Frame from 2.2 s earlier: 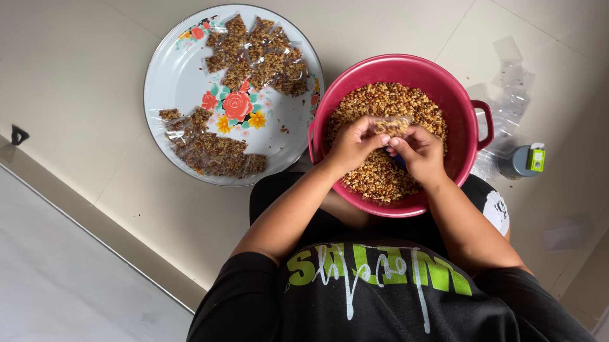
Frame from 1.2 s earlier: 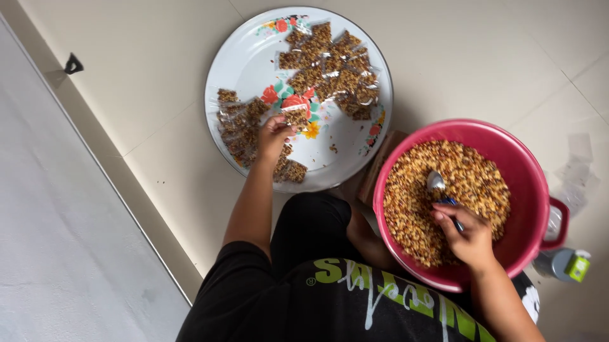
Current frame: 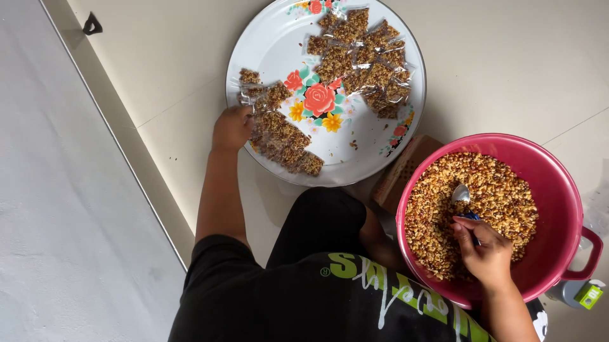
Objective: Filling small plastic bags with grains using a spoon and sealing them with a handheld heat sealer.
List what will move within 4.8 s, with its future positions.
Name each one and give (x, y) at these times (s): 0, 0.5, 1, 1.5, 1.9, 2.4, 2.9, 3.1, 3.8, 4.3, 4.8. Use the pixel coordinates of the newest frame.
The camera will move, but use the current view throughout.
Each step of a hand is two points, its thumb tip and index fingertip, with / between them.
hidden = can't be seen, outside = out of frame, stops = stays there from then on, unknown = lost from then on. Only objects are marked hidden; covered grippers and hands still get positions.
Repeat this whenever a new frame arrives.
blue stapler: (470, 222) (468, 220) (469, 220) (468, 223) (472, 251) stops
small clear bag of grains: hidden hidden hidden hidden (468, 219) (474, 222) (476, 232) (473, 232) (473, 233) (477, 236) (479, 238)
left hand: (249, 120)/(250, 113) (273, 109)/(286, 97) (274, 108)/(282, 102) (323, 113)/(323, 118) (455, 227)/(445, 222) (479, 237)/(504, 187) (480, 230)/(483, 229) (481, 235)/(480, 232) (477, 229)/(471, 232) (481, 230)/(482, 229) (485, 226)/(482, 228)
right hand: (457, 227)/(456, 225) (453, 227)/(451, 223) (451, 221)/(452, 234) (452, 225)/(453, 232) (449, 234)/(481, 208) (463, 229)/(480, 214) (480, 228)/(480, 223) (481, 228)/(480, 229) (476, 229)/(477, 230) (483, 231)/(479, 227) (488, 231)/(492, 223)

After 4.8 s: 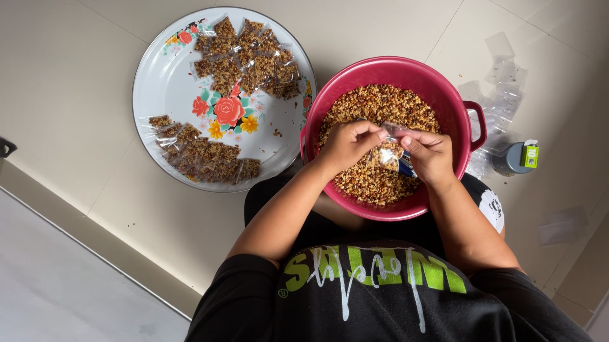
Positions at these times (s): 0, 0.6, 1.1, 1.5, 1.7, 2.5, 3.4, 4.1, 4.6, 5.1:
left hand: (382, 135)/(383, 138) (384, 144)/(388, 139) (373, 141)/(378, 137) (375, 143)/(380, 137) (374, 141)/(379, 137) (380, 145)/(378, 138) (377, 146)/(379, 146) (381, 150)/(383, 149) (374, 138)/(376, 136) (376, 135)/(379, 132)
right hand: (397, 139)/(397, 131) (398, 145)/(399, 134) (394, 145)/(393, 136) (394, 144)/(393, 138) (394, 144)/(394, 139) (393, 148)/(396, 145) (392, 147)/(394, 147) (391, 149)/(392, 152) (398, 147)/(399, 148) (397, 146)/(400, 145)

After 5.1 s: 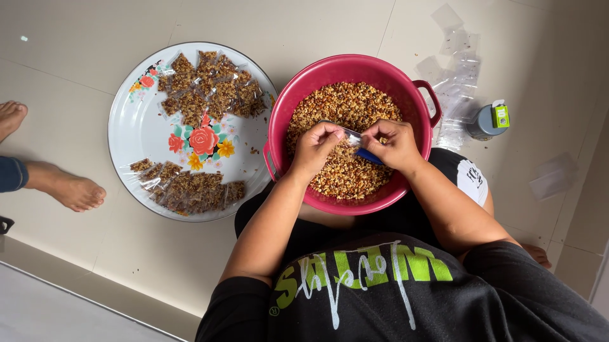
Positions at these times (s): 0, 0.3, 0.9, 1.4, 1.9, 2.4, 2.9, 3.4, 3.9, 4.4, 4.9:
blue stapler: (368, 155) (357, 148) (378, 109) (363, 113) (363, 114) (363, 116) (365, 115) (366, 116) (372, 111) (365, 116) (366, 116)
left hand: (340, 133)/(342, 130) (330, 126)/(329, 120) (342, 136)/(337, 130) (343, 138)/(339, 131) (353, 138)/(348, 131) (350, 140)/(347, 136) (350, 141)/(348, 136) (360, 148)/(351, 134) (348, 142)/(343, 133) (347, 141)/(342, 132) (355, 142)/(349, 141)
right hand: (362, 139)/(365, 138) (355, 161)/(362, 135) (377, 110)/(375, 109) (352, 124)/(360, 118) (350, 128)/(360, 118) (348, 130)/(359, 117) (350, 131)/(360, 116) (352, 130)/(364, 115) (366, 114)/(366, 114) (353, 127)/(361, 115) (354, 130)/(362, 114)

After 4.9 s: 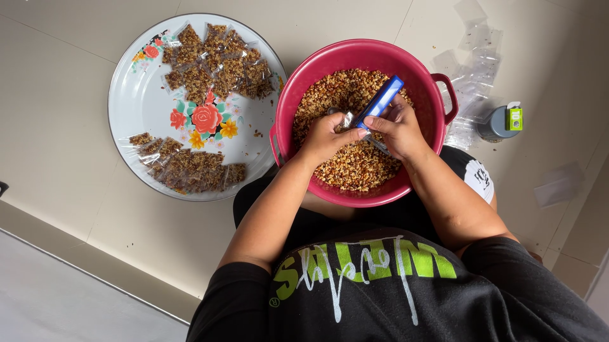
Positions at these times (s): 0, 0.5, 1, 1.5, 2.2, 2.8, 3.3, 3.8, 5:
right hand: (365, 118)/(375, 102) (363, 122)/(375, 104) (362, 121)/(375, 103) (363, 123)/(376, 103) (380, 102)/(379, 102) (366, 121)/(375, 104) stops

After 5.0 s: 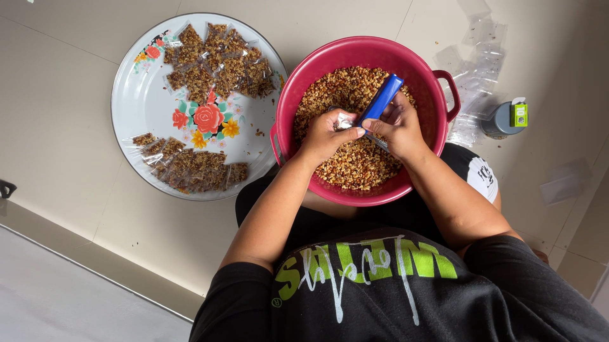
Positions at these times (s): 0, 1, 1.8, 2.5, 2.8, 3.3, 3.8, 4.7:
blue stapler: (380, 104) (373, 136) (375, 140) (377, 145) (377, 145) (377, 145) (377, 145) (333, 142)
small clear bag of grains: (344, 123) (343, 107) (353, 116) (359, 117) (364, 104) (359, 110) (363, 115) (223, 93)
left hand: (362, 132)/(358, 119) (355, 117)/(348, 101) (356, 126)/(353, 115) (353, 118)/(356, 113) (362, 123)/(364, 105) (355, 122)/(353, 118) (358, 122)/(357, 121) (220, 104)/(216, 101)
right hand: (364, 123)/(378, 102) (369, 149)/(381, 115) (360, 125)/(367, 122) (365, 118)/(371, 121) (364, 116)/(371, 104) (363, 121)/(370, 124) (370, 115)/(373, 121) (374, 123)/(375, 109)

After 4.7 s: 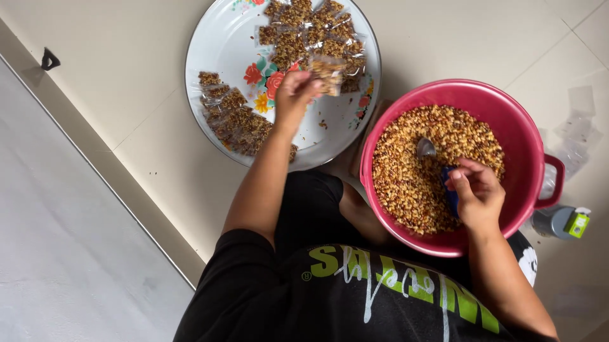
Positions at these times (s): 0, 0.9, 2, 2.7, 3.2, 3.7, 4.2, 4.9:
blue stapler: (450, 188) (447, 170) (455, 186) (458, 187) (459, 188) (459, 197) (457, 208) (457, 208)
small clear bag of grains: hidden hidden (287, 152) (287, 151) (276, 153) (403, 157) (448, 172) (439, 169)
left hand: (317, 84)/(313, 79) (260, 70)/(261, 64) (267, 144)/(275, 130) (272, 170)/(292, 158) (261, 149)/(270, 143) (394, 158)/(410, 154) (462, 191)/(457, 157) (442, 166)/(439, 166)
right hand: (455, 173)/(461, 161) (445, 178)/(446, 174) (446, 172)/(447, 170) (445, 172)/(446, 170) (444, 172)/(445, 170) (443, 196)/(461, 171) (457, 173)/(463, 172) (446, 174)/(446, 176)

